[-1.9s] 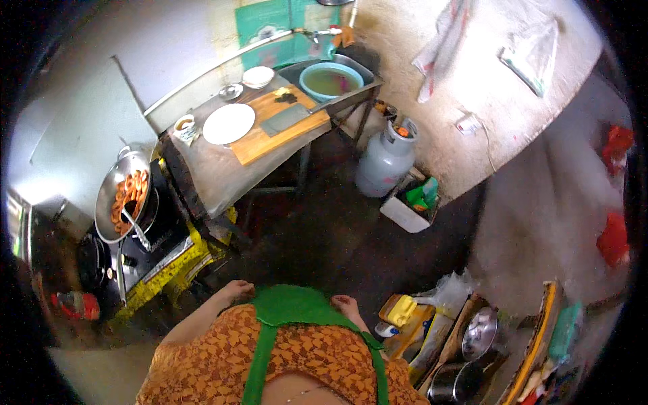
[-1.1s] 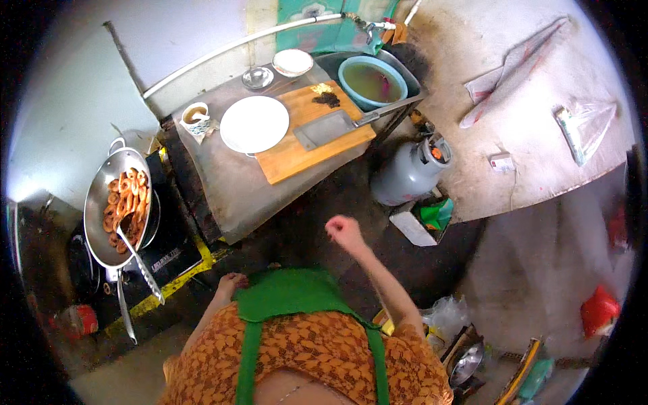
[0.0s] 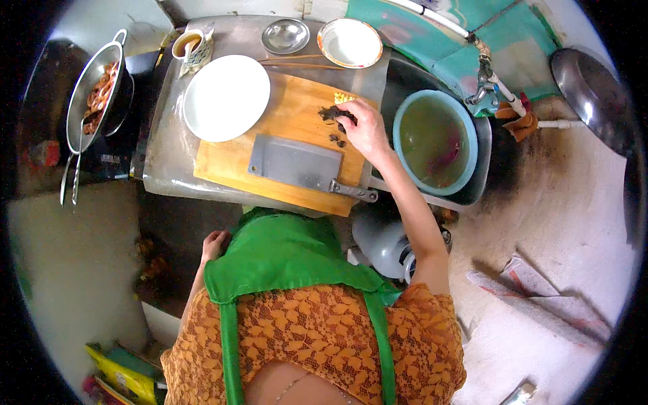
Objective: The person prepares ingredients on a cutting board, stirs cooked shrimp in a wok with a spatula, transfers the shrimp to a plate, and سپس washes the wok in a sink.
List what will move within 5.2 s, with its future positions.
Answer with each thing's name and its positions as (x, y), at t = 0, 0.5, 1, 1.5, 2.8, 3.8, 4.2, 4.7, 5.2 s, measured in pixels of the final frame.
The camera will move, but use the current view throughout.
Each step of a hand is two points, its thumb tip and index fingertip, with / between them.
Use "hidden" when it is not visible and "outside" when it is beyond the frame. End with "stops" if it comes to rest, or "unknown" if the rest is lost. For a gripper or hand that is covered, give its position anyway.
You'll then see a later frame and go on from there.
chopped dark herbs: (335, 115) (329, 123) (343, 116) (336, 132) hidden (331, 124) (323, 125) stops
left hand: (223, 230)/(226, 231) (222, 232)/(225, 233) (231, 244)/(234, 244) (232, 234)/(236, 236) (253, 235)/(257, 237) (255, 225)/(257, 225) stops
right hand: (341, 116)/(342, 108) (333, 140)/(332, 112) (338, 117)/(338, 111) (340, 140)/(336, 126) (307, 115)/(312, 111) (336, 123)/(335, 112) (356, 128)/(358, 119) (347, 119)/(340, 112) (348, 116)/(334, 106)

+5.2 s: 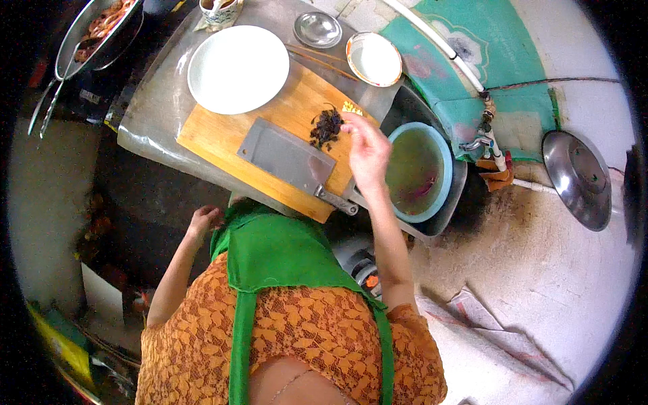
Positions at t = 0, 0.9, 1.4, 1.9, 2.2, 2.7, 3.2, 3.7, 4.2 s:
metal spatula: (61, 89) (61, 89) (61, 89) (61, 89) (61, 89) (61, 89) (66, 91) (69, 68) (92, 28)
left hand: (217, 212)/(220, 213) (214, 204)/(217, 207) (236, 238)/(236, 241) (253, 252)/(252, 248) (211, 276)/(216, 269) (174, 281)/(178, 275) (132, 250)/(137, 245) (87, 184)/(92, 182) (43, 113)/(55, 118)
right hand: (358, 130)/(350, 118) (423, 156)/(410, 158) (402, 169)/(400, 162) (429, 182)/(428, 164) (426, 217)/(418, 218) (130, 244)/(121, 234) (69, 118)/(55, 109) (61, 98)/(60, 95) (91, 20)/(94, 28)

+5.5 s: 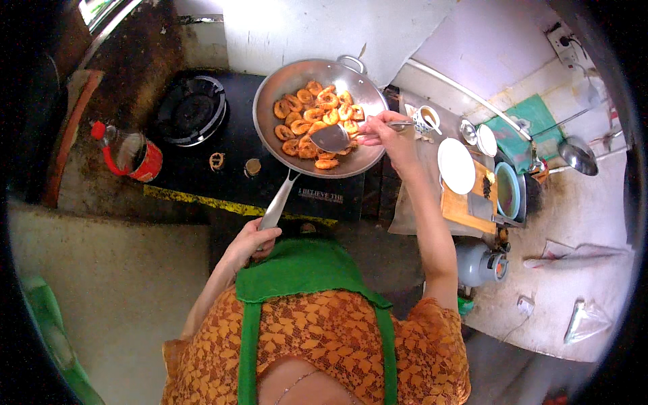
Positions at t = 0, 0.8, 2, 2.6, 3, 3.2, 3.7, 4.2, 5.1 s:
metal spatula: (364, 133) (351, 116) (356, 105) (348, 114) (372, 120) (366, 125) (346, 107) (381, 104) (374, 87)
pile of cooked shrimp: (318, 123) (317, 123) (317, 125) (310, 119) (319, 113) (319, 112) (310, 108) (313, 116) (307, 126)
right hand: (370, 116)/(365, 125) (365, 100)/(359, 109) (362, 83)/(361, 92) (352, 95)/(349, 106) (370, 76)/(372, 89) (368, 92)/(370, 103) (346, 115)/(346, 118) (373, 77)/(378, 89) (369, 81)/(367, 86)

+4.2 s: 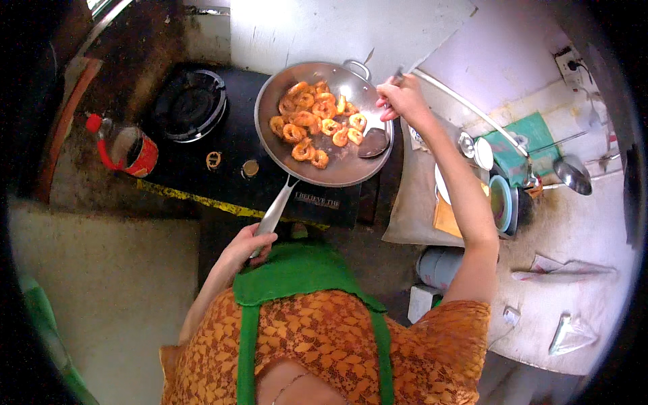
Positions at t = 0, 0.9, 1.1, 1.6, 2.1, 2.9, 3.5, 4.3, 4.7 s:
metal spatula: (386, 113) (380, 96) (349, 72) (374, 148) (355, 164) (359, 86) (355, 134) (377, 142) (393, 146)
pile of cooked shrimp: (315, 119) (308, 129) (305, 128) (323, 144) (320, 133) (315, 130) (324, 139) (322, 112) (324, 120)
right hand: (380, 86)/(384, 98) (376, 89)/(374, 95) (353, 65)/(350, 71) (390, 168)/(393, 171) (362, 185)/(364, 187) (368, 78)/(364, 85) (372, 153)/(374, 155) (378, 155)/(378, 158) (419, 167)/(412, 172)

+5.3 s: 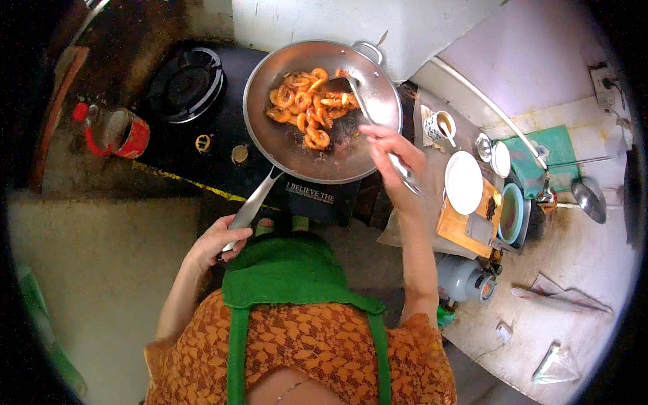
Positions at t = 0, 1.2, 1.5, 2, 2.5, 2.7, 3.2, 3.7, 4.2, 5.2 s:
metal spatula: (372, 125) (350, 141) (342, 152) (344, 145) (350, 123) (361, 130) (342, 129) (347, 132) (342, 69) (398, 128)
pile of cooked shrimp: (309, 104) (317, 115) stops
right hand: (374, 147)/(377, 149) (345, 170)/(350, 172) (336, 180)/(340, 181) (342, 167)/(346, 172) (350, 142)/(352, 146) (357, 157)/(362, 161) (340, 156)/(344, 160) (347, 159)/(351, 161) (351, 66)/(343, 71) (399, 144)/(395, 146)

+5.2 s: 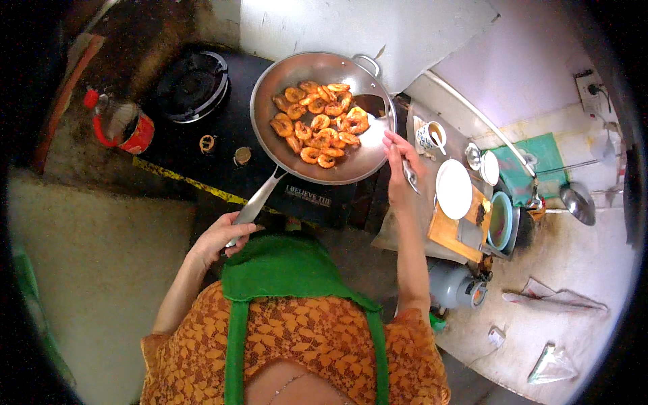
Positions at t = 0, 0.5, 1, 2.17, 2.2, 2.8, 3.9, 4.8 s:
metal spatula: (391, 134) (368, 152) (359, 156) (330, 152) (331, 152) (350, 118) (349, 132) (325, 134)
right hand: (391, 148)/(388, 150) (369, 172)/(372, 175) (357, 176)/(361, 177) (334, 173)/(338, 176) (335, 177)/(339, 180) (348, 136)/(351, 141) (348, 155)/(350, 160) (325, 154)/(326, 158)

